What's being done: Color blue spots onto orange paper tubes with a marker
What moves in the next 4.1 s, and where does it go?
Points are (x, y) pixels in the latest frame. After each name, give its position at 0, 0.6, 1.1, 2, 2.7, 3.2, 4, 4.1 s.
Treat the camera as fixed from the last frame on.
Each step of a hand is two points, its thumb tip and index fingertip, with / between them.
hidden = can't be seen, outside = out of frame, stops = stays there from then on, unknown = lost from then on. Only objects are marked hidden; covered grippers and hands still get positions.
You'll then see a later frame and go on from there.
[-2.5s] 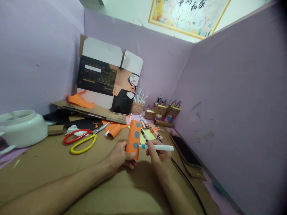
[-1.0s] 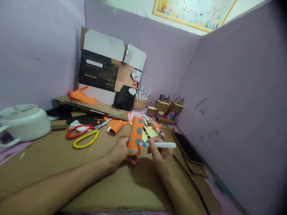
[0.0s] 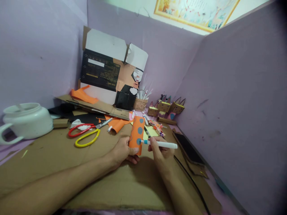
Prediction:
white marker with blue tip: (160, 144) (160, 145) (159, 145) (161, 144) (162, 143) (162, 142) (151, 126) (150, 126)
left hand: (143, 150)/(139, 145) (144, 150)/(138, 145) (144, 150)/(138, 144) (144, 150)/(138, 145) (145, 150)/(139, 144) (145, 151)/(139, 144) (131, 150)/(134, 142) (131, 150)/(134, 142)
right hand: (152, 138)/(149, 143) (151, 138)/(148, 144) (151, 139)/(148, 145) (152, 138)/(149, 145) (155, 136)/(149, 142) (155, 135)/(149, 141) (140, 126)/(147, 121) (138, 127)/(147, 121)

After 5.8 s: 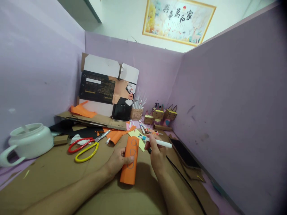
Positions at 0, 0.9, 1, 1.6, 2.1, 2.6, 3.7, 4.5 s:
white marker with blue tip: (156, 142) (153, 144) (153, 144) (152, 144) (151, 145) (151, 145) (150, 145) (155, 144)
right hand: (151, 134)/(145, 137) (148, 137)/(143, 142) (148, 137)/(143, 142) (147, 138)/(142, 144) (145, 139)/(141, 145) (144, 139)/(141, 145) (144, 140)/(140, 146) (149, 138)/(144, 143)

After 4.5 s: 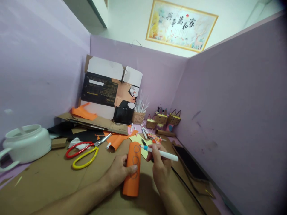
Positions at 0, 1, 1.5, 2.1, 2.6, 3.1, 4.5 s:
right hand: (153, 145)/(148, 150) (155, 144)/(149, 150) (154, 145)/(148, 151) (151, 146)/(146, 150) (150, 146)/(145, 150) (149, 146)/(145, 150) (148, 146)/(143, 153)

